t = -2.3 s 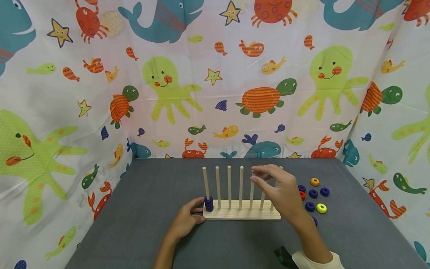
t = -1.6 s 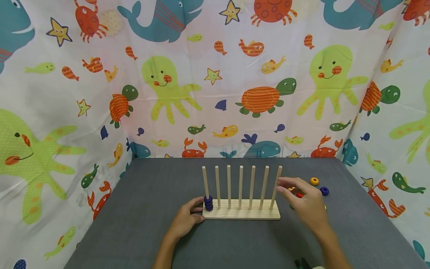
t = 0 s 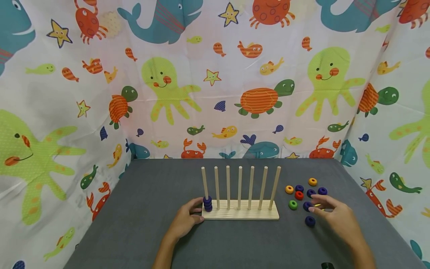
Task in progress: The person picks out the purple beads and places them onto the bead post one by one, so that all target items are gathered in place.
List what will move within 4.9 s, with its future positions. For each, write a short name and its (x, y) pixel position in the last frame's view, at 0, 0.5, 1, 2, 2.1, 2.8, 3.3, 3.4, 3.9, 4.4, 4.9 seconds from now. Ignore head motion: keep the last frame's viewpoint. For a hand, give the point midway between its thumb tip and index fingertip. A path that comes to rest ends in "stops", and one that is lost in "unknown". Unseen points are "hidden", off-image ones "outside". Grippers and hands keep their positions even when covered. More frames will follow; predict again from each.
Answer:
purple bead: (310, 221) (310, 221) (309, 221) (309, 219) (309, 217) (302, 203) (298, 189) (297, 186) (294, 172) (282, 163) (262, 164)
right hand: (309, 200) (309, 208) (310, 214) (308, 216) (307, 214) (300, 201) (296, 188) (295, 185) (293, 172) (282, 164) (263, 165)

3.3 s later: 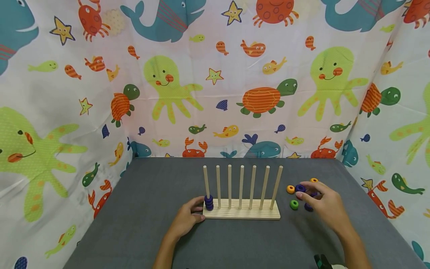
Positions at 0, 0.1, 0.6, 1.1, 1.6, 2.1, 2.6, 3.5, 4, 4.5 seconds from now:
purple bead: (300, 189) (299, 186) (296, 172) (285, 163) (264, 163) (251, 163) (239, 164) (216, 167) (210, 167) (207, 165)
right hand: (298, 188) (297, 185) (295, 171) (284, 164) (266, 165) (252, 164) (241, 165) (218, 168) (211, 168) (208, 166)

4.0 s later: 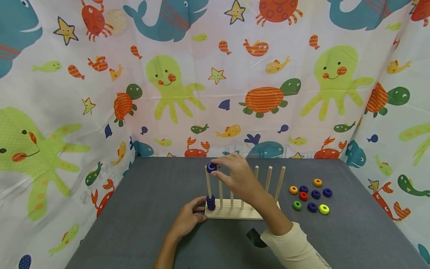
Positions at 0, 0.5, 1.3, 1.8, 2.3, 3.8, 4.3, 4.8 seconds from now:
purple bead: (212, 167) (209, 165) (210, 195) stops
right hand: (213, 168) (210, 166) (210, 166) (223, 165) (245, 167) (299, 178) (305, 183) (307, 190)

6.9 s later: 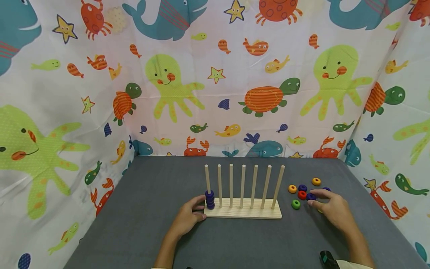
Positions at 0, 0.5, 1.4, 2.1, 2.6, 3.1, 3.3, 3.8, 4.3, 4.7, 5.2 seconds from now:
purple bead: (311, 197) (307, 189) (303, 171) (287, 161) (270, 160) (255, 162) (249, 163) (236, 165) (222, 167) (215, 167) (209, 166)
right hand: (308, 196) (305, 187) (301, 170) (287, 161) (272, 162) (257, 164) (251, 165) (238, 167) (224, 168) (218, 169) (210, 167)

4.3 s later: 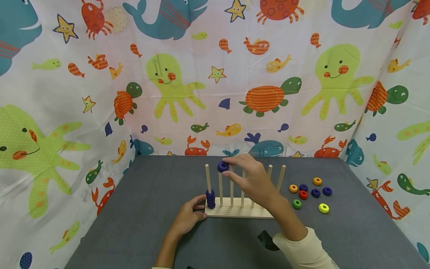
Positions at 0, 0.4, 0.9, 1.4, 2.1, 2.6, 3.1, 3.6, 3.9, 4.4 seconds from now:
purple bead: (223, 167) (216, 166) (210, 166) (207, 164) (210, 190) stops
right hand: (225, 168) (219, 168) (211, 167) (209, 164) (213, 165) (238, 163) (268, 164) (287, 165) (294, 164) (306, 162)

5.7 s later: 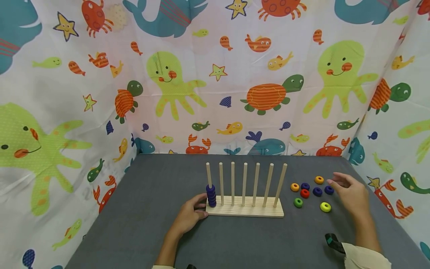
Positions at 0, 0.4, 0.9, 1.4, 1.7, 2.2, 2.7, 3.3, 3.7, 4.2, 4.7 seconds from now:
purple bead: (329, 190) (329, 190) (329, 190) (327, 192) (327, 193) (326, 187) (317, 177) (305, 169) (299, 163) (290, 153) (270, 153)
right hand: (330, 176) (329, 182) (328, 185) (326, 189) (327, 190) (325, 185) (315, 176) (305, 168) (300, 162) (290, 153) (272, 153)

